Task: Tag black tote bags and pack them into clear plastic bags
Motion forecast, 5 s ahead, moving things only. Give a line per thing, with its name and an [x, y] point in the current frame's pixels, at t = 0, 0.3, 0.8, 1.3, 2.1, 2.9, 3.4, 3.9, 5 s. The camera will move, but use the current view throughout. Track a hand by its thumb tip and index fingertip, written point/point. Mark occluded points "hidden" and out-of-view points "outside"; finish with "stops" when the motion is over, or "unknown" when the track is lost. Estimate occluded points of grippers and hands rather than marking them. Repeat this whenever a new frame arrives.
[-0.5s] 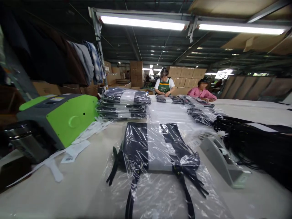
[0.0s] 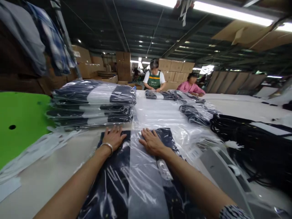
white barcode label strip: [8, 187] [8, 187] [8, 187] [8, 187] [36, 179] outside [127, 218] outside outside
left hand: [125, 135]/[122, 129] [121, 137]/[118, 131] [116, 137]/[113, 131] [102, 169]/[98, 155] outside unknown
right hand: [140, 141]/[141, 132] [152, 133]/[155, 127] [155, 135]/[158, 129] unknown

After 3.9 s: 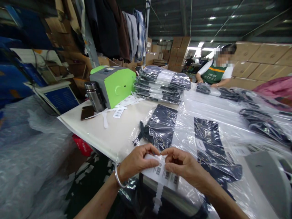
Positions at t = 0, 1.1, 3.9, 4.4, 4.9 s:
white barcode label strip: [162, 169] [154, 166] hidden hidden [138, 143]
left hand: [158, 163]/[157, 155] [149, 166]/[148, 166] unknown
right hand: [165, 163]/[164, 155] [151, 169]/[149, 166] [171, 114]/[172, 113] [169, 117]/[172, 115] [162, 120]/[162, 116]

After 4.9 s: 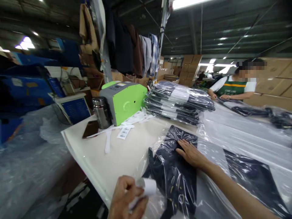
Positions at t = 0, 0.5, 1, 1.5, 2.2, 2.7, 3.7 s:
black tote bag with white paper band: [208, 176] [208, 176] [208, 176] [208, 176] [208, 176] [215, 186] [216, 189]
clear plastic bag: [203, 186] [203, 186] [203, 186] [203, 186] [203, 186] [192, 210] [191, 205]
white barcode label strip: [145, 187] [116, 141] [102, 139] [98, 138] [110, 147] stops
white barcode label strip: [125, 132] [123, 133] [121, 135] [117, 130] [120, 134] stops
left hand: [144, 195]/[145, 197] [114, 145]/[114, 132] [105, 148]/[107, 134] [111, 146]/[115, 142] [131, 163]/[135, 150] [162, 192]/[168, 177] [164, 175]/[164, 160]
right hand: [177, 150]/[178, 142] [147, 147]/[145, 142] [120, 135]/[123, 133] [118, 132]/[118, 133] [209, 200]/[197, 183] outside/[232, 213] [246, 215]/[257, 203]

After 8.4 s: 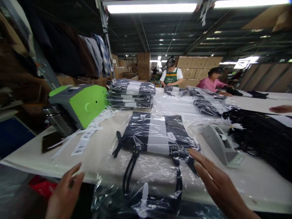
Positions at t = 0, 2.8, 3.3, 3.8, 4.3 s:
black tote bag with white paper band: [156, 134] [159, 128] [163, 128] stops
clear plastic bag: [154, 157] [158, 151] [163, 154] [161, 149] [161, 149]
left hand: [93, 162]/[89, 154] [170, 149]/[174, 140] [178, 155]/[178, 141] [167, 131]/[167, 124] [145, 129]/[142, 124]

